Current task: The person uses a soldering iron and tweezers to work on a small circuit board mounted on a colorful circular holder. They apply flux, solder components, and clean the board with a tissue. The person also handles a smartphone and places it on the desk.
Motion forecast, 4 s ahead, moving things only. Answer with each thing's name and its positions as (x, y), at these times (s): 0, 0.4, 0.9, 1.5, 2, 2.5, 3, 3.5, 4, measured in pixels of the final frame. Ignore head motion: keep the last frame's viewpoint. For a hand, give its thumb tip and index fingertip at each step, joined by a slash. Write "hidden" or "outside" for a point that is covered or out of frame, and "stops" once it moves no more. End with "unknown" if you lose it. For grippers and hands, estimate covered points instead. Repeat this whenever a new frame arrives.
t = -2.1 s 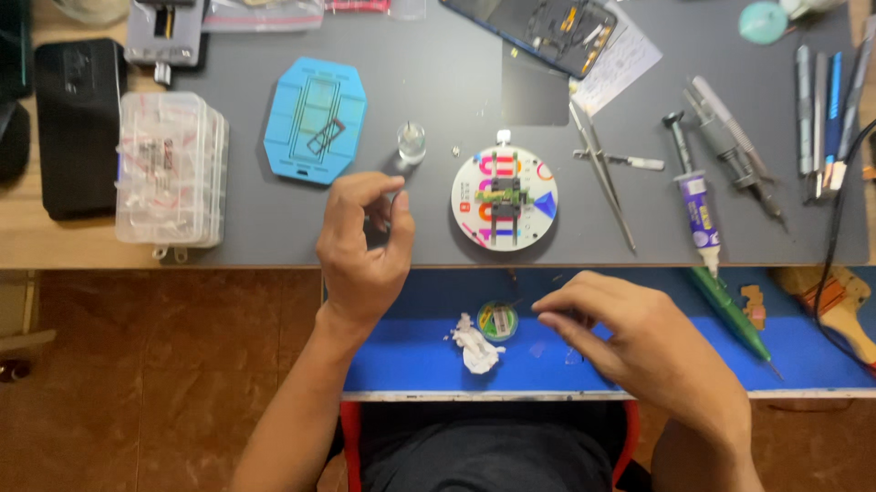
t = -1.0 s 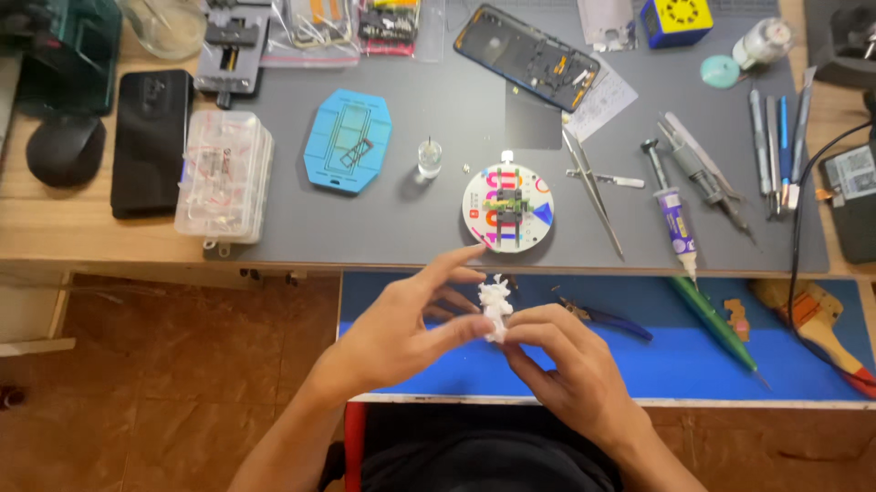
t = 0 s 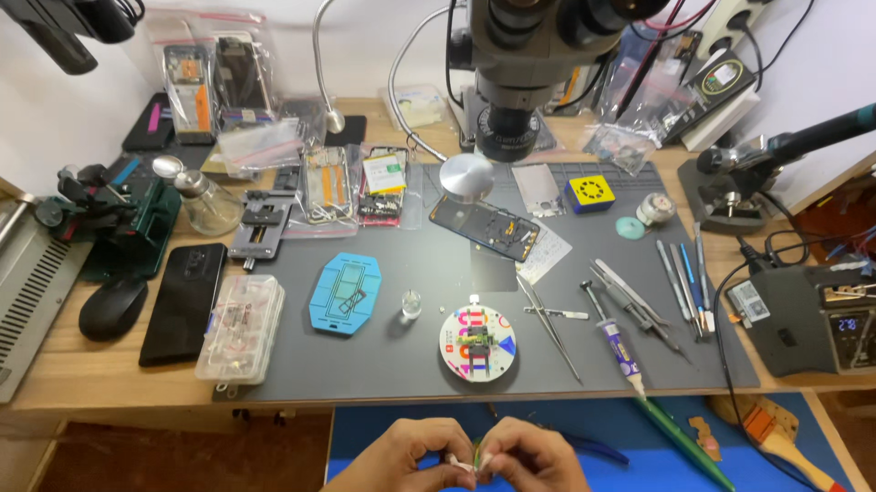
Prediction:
crumpled white tissue: (463, 467) (458, 477) (444, 490) stops
small clear needle-tip bottle: (411, 305) (411, 305) (411, 305) (410, 297) (426, 320) (432, 328) (435, 328) (439, 331) (446, 338)
long metal tweezers: (550, 329) (550, 329) (550, 329) (538, 303) (538, 300) (551, 336) (544, 339) (545, 334) (535, 344)
tiny white tissue wad: hidden (514, 410) (479, 392) hidden hidden (513, 318) (513, 320) (514, 317) (498, 336)
left hand: (477, 477)/(468, 471) outside/(470, 456) (468, 414)/(471, 388) (423, 307)/(413, 281) (436, 330)/(429, 299) (443, 342)/(444, 315) (443, 342)/(445, 316) (444, 345)/(450, 319) (448, 347)/(457, 324)
right hand: (488, 456)/(487, 456) (515, 420)/(506, 396) (515, 398)/(498, 382) (546, 347)/(536, 333) (546, 325)/(559, 315) (566, 345)/(564, 330) (562, 345)/(561, 334) (564, 340)/(562, 333) (554, 344)/(548, 334)

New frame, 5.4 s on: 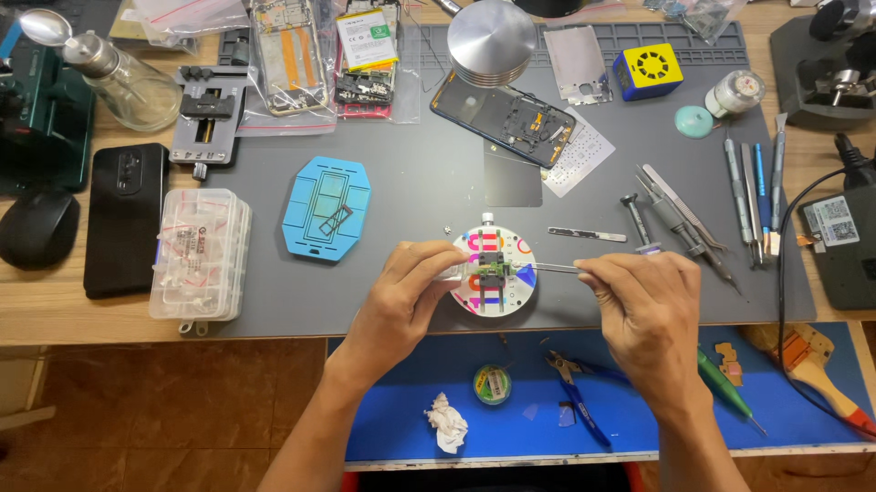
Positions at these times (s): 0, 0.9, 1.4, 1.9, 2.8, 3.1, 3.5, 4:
small clear needle-tip bottle: (449, 272) (449, 271) (443, 269) (443, 269) (445, 270) (445, 271) (404, 248) (381, 231)
long metal tweezers: (553, 268) (532, 273) (528, 272) (534, 265) (529, 270) (535, 272) (584, 264) (537, 413)
tiny white tissue wad: (508, 268) (490, 271) (485, 270) (496, 265) (496, 270) (500, 272) (548, 242) hidden
left hand: (453, 281)/(467, 256) (453, 279)/(466, 255) (445, 278)/(457, 252) (445, 277)/(457, 251) (449, 279)/(459, 253) (449, 279)/(459, 253) (423, 257)/(416, 228) (395, 248)/(387, 220)
right hand: (582, 269)/(579, 266) (562, 272)/(560, 268) (558, 266)/(554, 263) (559, 264)/(558, 262) (561, 265)/(557, 263) (565, 269)/(561, 266) (608, 276)/(608, 271) (549, 390)/(546, 376)

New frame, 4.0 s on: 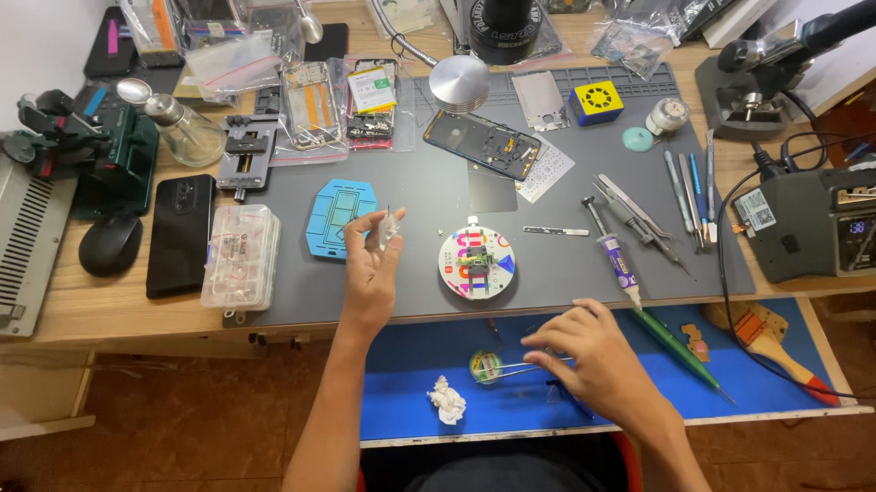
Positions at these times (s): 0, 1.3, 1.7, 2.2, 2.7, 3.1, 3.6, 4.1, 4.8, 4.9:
crumpled white tissue: (446, 400) (458, 238) (463, 222) (463, 229) (464, 230) (531, 235) (486, 378) (467, 407) stops
small clear needle-tip bottle: (387, 230) (404, 231) (407, 231) stops
left hand: (398, 241)/(391, 219) (409, 246)/(394, 216) (410, 247)/(397, 215) (410, 250)/(395, 215) (392, 255)/(387, 215) (380, 252)/(383, 239) (454, 274)/(443, 242) (450, 270)/(437, 237) (446, 268)/(425, 248) (447, 273)/(424, 256)
right hand: (529, 355)/(527, 345) (465, 238)/(469, 238) (465, 225)/(469, 230) (463, 231)/(467, 235) (467, 221)/(466, 221) (546, 231)/(535, 221) (503, 353)/(486, 348) (565, 278)/(555, 267) (549, 269)/(541, 263) (548, 272)/(543, 270)

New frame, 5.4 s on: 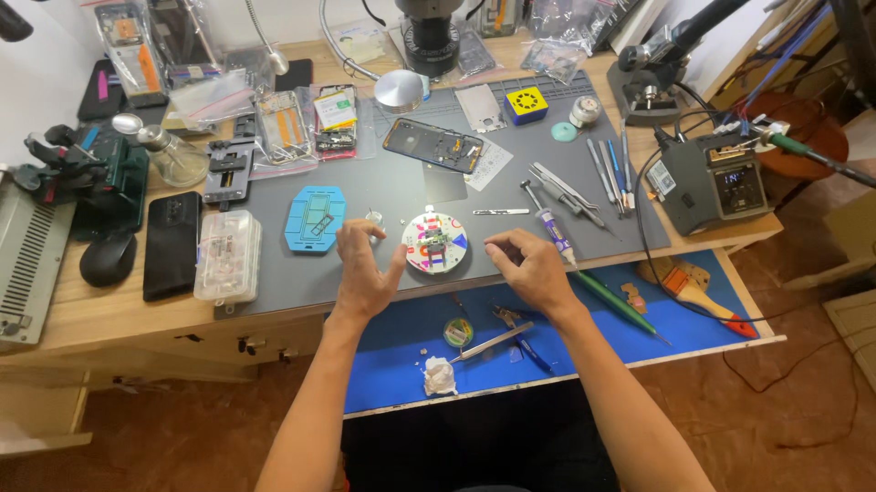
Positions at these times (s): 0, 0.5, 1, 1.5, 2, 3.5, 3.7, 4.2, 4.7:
small clear needle-tip bottle: (374, 219) (374, 219) (374, 219) (362, 205) stops
tiny silver component: (402, 220) (402, 220) (402, 220) (402, 220) (400, 223) (430, 193) stops
left hand: (403, 246)/(379, 241) (396, 248)/(376, 243) (383, 238)/(366, 230) (368, 219)/(346, 190) (401, 231)/(392, 207) (424, 187)/(427, 186) (424, 188)/(427, 185) (428, 192)/(428, 186) (430, 195)/(429, 186)
right hand: (488, 248)/(486, 244) (486, 253)/(486, 242) (456, 262)/(467, 219) (427, 268)/(439, 197) (429, 265)/(448, 196) (433, 182)/(440, 179) (432, 183)/(439, 180) (435, 189)/(443, 179) (437, 189)/(447, 178)

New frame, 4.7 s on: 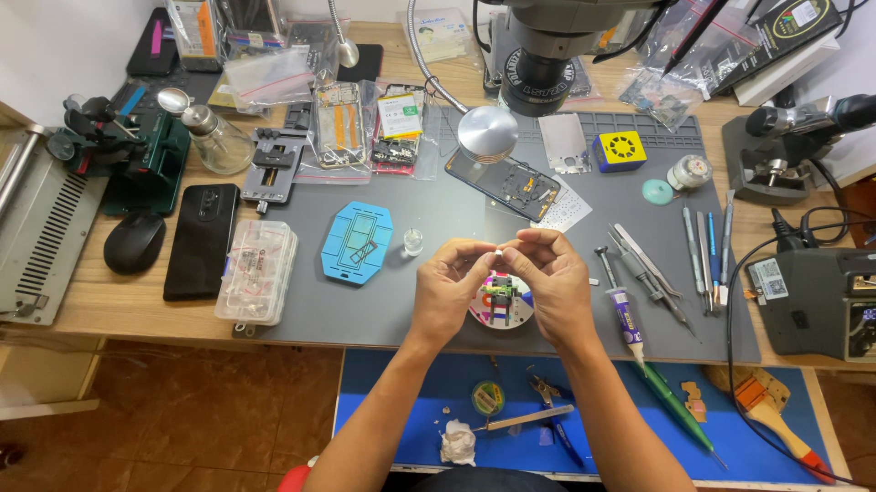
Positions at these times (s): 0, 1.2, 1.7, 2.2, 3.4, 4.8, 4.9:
crumpled white tissue: (457, 443) (457, 443) (457, 443) (457, 443) (457, 443) (427, 280) (429, 246)
small clear needle-tip bottle: (412, 243) (412, 243) (399, 257) (423, 274) (471, 264) (388, 244) (385, 247)
colorful round holder with circuit board: (500, 294) (502, 288) (446, 204) (419, 203) stops
tiny silver component: (498, 251) hidden hidden hidden hidden (552, 281) (552, 281)
left hand: (496, 258)/(497, 246) (504, 335)/(478, 259) (409, 261)/(367, 228) (431, 280)/(398, 237) (477, 278)/(463, 235) (403, 256)/(374, 225) (399, 256)/(369, 224)
right hand: (505, 250)/(518, 236) (530, 266)/(520, 257) (471, 220)/(480, 210) (467, 222)/(462, 220) (601, 253)/(601, 244) (442, 292)/(438, 282) (436, 266)/(435, 253)

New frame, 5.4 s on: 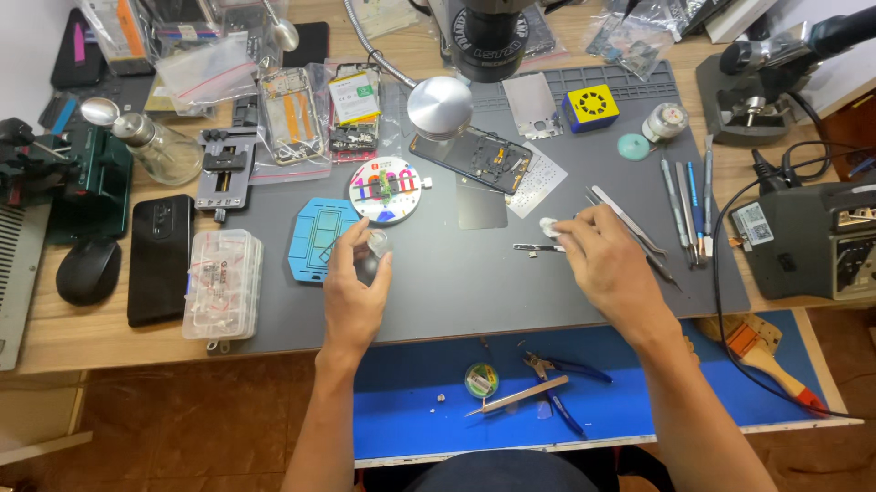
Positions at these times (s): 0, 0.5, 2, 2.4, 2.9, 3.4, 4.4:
crumpled white tissue: (550, 228) (554, 227) hidden hidden (557, 309) (602, 383) (530, 255)
flat thin metal blade tool: (539, 247) (535, 225) (530, 236) (510, 243) (562, 240) (560, 226) (560, 226)
left hand: (386, 258)/(363, 222) (388, 259)/(361, 225) (530, 300)/(492, 245) (509, 326)/(519, 302) (545, 367)/(537, 319) (495, 356)/(466, 287) (525, 383)/(501, 322)
right hand: (562, 243)/(555, 235) (557, 238)/(560, 230) (544, 243)/(543, 237) (525, 252)/(525, 248) (573, 251)/(567, 244) (585, 353)/(604, 357) (540, 267)/(535, 241)

